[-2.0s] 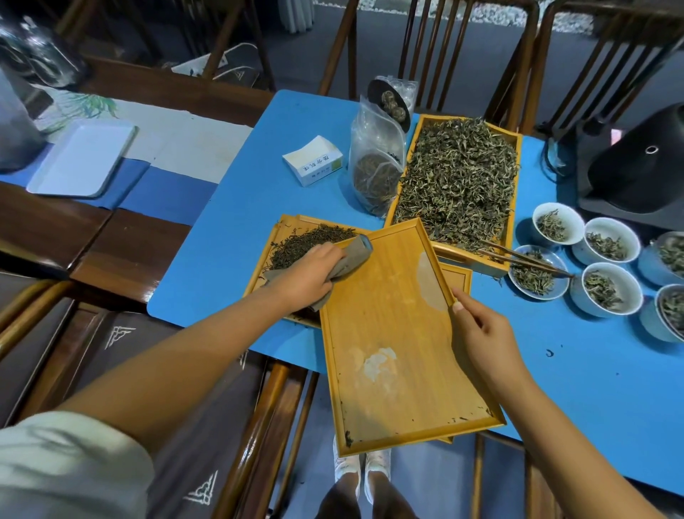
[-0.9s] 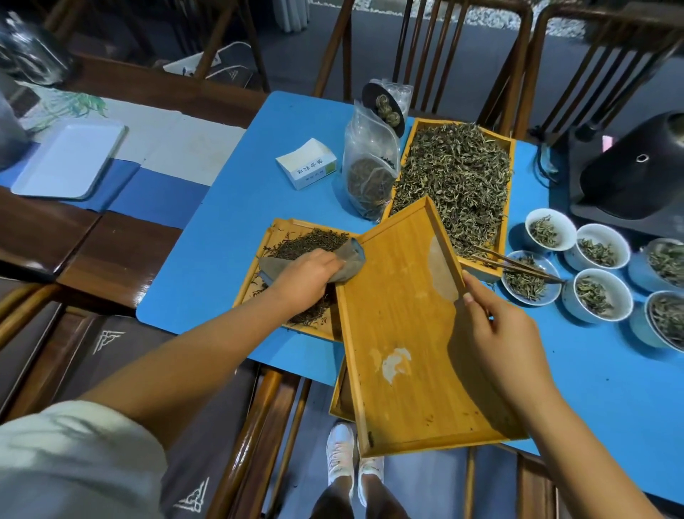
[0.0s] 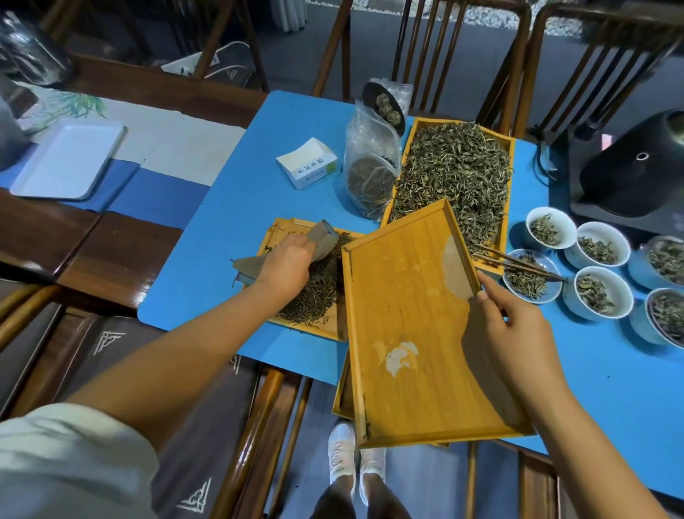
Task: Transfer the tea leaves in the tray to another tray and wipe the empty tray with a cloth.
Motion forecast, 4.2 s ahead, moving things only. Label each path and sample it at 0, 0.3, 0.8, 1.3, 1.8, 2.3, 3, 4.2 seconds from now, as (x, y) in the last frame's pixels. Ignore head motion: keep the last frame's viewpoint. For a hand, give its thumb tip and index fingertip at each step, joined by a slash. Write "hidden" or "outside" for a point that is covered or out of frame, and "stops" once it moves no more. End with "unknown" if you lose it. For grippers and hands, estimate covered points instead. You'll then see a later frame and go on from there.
wooden tray with worn patch: (430, 330) (410, 334) (431, 347) (505, 378) (544, 397) (546, 399) (527, 393) (539, 307)
gray cloth: (305, 247) (343, 260) (317, 253) (350, 294) (382, 328) (391, 335) (402, 334) (589, 363)
left hand: (294, 259)/(305, 253) (329, 274)/(346, 258) (320, 256)/(322, 246) (363, 292)/(362, 283) (405, 326)/(403, 317) (422, 335)/(426, 321) (442, 333)/(450, 322) (639, 397)/(660, 382)
right hand: (481, 293)/(474, 268) (467, 296)/(460, 271) (500, 337)/(491, 313) (573, 385)/(564, 364) (604, 413)/(598, 390) (601, 413)/(592, 398) (581, 407)/(571, 405) outside

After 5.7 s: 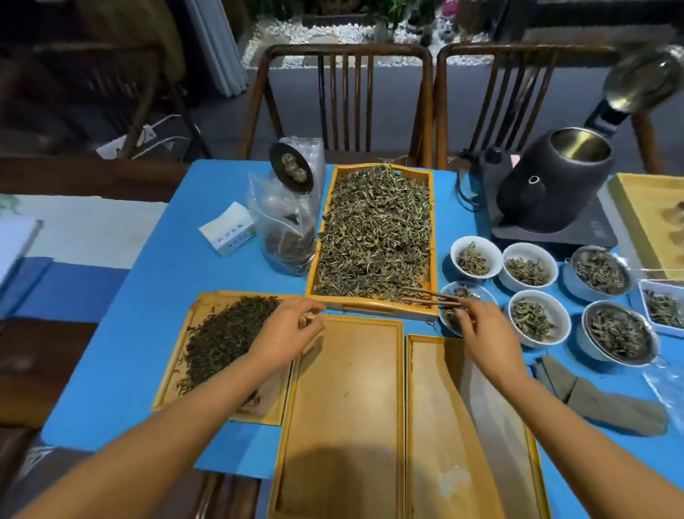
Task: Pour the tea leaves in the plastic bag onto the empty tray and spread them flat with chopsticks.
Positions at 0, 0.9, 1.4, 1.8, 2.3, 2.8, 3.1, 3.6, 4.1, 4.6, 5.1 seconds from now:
clear plastic zip bag: (283, 227) (283, 227) (291, 224) (285, 220) (295, 279) (340, 390) (346, 431) (343, 452) (343, 442) (338, 454) (337, 453)
left hand: (324, 315)/(327, 303) (260, 250)/(255, 222) (270, 247)/(270, 225) (262, 250)/(262, 229) (279, 332)/(274, 304) (324, 442)/(331, 419) (335, 479)/(346, 460) (326, 473)/(336, 466) (327, 445)/(334, 446) (320, 458)/(331, 454) (320, 467)/(327, 460)
right hand: (461, 310)/(458, 299) (292, 264)/(313, 239) (284, 254)/(307, 239) (277, 253)/(300, 239) (295, 320)/(309, 296) (338, 450)/(351, 407) (344, 476)/(349, 459) (348, 478)/(346, 489) (358, 450)/(357, 469) (355, 454)/(355, 476) (351, 464)/(355, 473)

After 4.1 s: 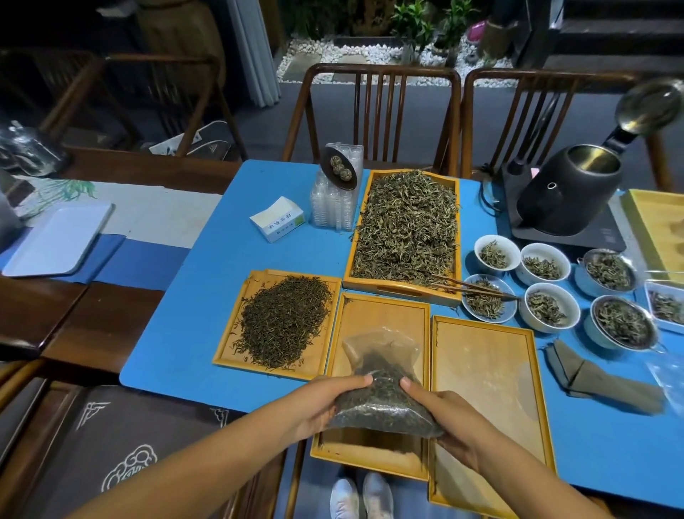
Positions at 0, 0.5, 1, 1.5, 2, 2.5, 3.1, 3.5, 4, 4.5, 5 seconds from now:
clear plastic zip bag: (383, 388) (379, 396) (377, 396) (377, 400) (377, 409) (378, 410) (382, 409) (396, 407) (485, 418) (519, 434) (525, 431)
left hand: (374, 383)/(375, 390) (371, 387)/(374, 394) (368, 398)/(371, 399) (376, 406)/(367, 388) (372, 407)/(375, 407) (376, 408)/(368, 389) (380, 404)/(366, 377) (393, 417)/(374, 375) (485, 424)/(459, 379) (521, 426)/(498, 404) (523, 420)/(514, 427)
right hand: (401, 386)/(395, 409) (399, 387)/(393, 414) (395, 395)/(393, 412) (384, 410)/(380, 416) (383, 405)/(380, 396) (384, 408)/(378, 393) (393, 402)/(381, 378) (408, 413)/(397, 379) (495, 430)/(484, 391) (529, 434)/(516, 431) (535, 420)/(527, 434)

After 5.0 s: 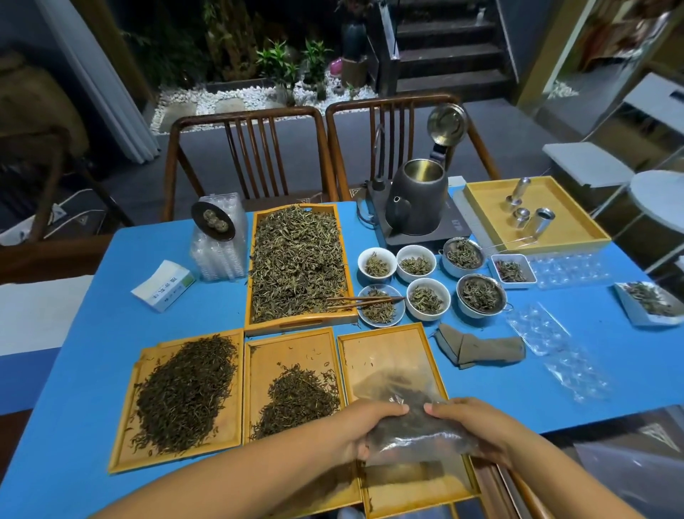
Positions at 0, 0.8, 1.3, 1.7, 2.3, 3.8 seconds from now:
clear plastic zip bag: (411, 423) (411, 410) (421, 416) (425, 417) (423, 412) (248, 262)
left hand: (411, 412)/(409, 420) (404, 398)/(396, 404) (410, 403)/(397, 403) (411, 400)/(398, 400) (404, 398)/(389, 391) (234, 279)/(228, 274)
right hand: (421, 407)/(422, 422) (426, 386)/(423, 400) (433, 386)/(427, 395) (440, 389)/(433, 397) (440, 393)/(435, 395) (276, 276)/(270, 279)

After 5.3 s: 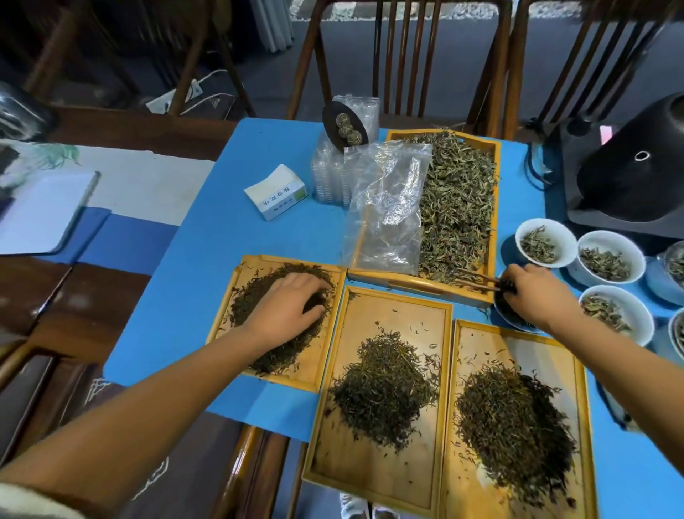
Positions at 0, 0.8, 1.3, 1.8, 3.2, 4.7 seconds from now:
wooden chopstick tongs: (492, 282) (440, 363) (401, 441) (386, 455) (371, 469) (398, 379)
left hand: (324, 302)/(329, 281) (307, 418)/(315, 389) (315, 425)/(306, 424) (311, 417)/(311, 421) stops
right hand: (508, 288)/(507, 275) (446, 367)/(459, 351) (417, 452)/(424, 437) (399, 459)/(408, 451) (390, 478)/(398, 461) (412, 378)/(417, 369)

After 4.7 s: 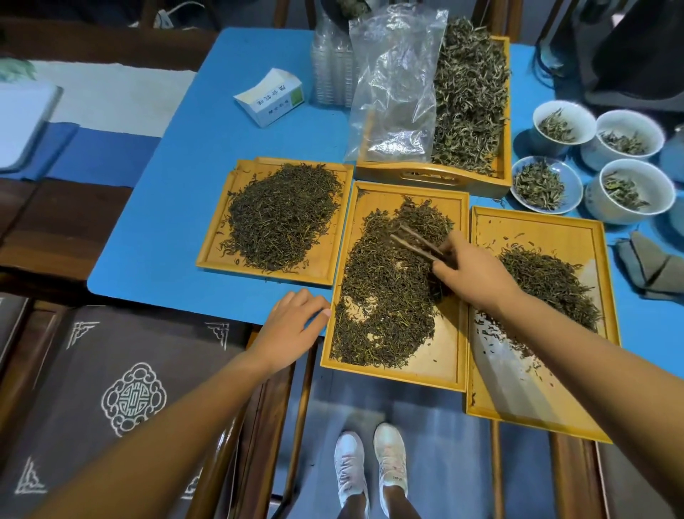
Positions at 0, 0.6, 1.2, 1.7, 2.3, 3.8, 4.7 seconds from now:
wooden chopstick tongs: (424, 245) (467, 248) (432, 225) (401, 208) (395, 211) (410, 280) (399, 279)
right hand: (432, 262)/(438, 252) (472, 264)/(485, 256) (433, 236)/(443, 230) (403, 218)/(413, 213) (399, 224)/(409, 218) (421, 296)/(426, 288) (412, 297)/(417, 289)

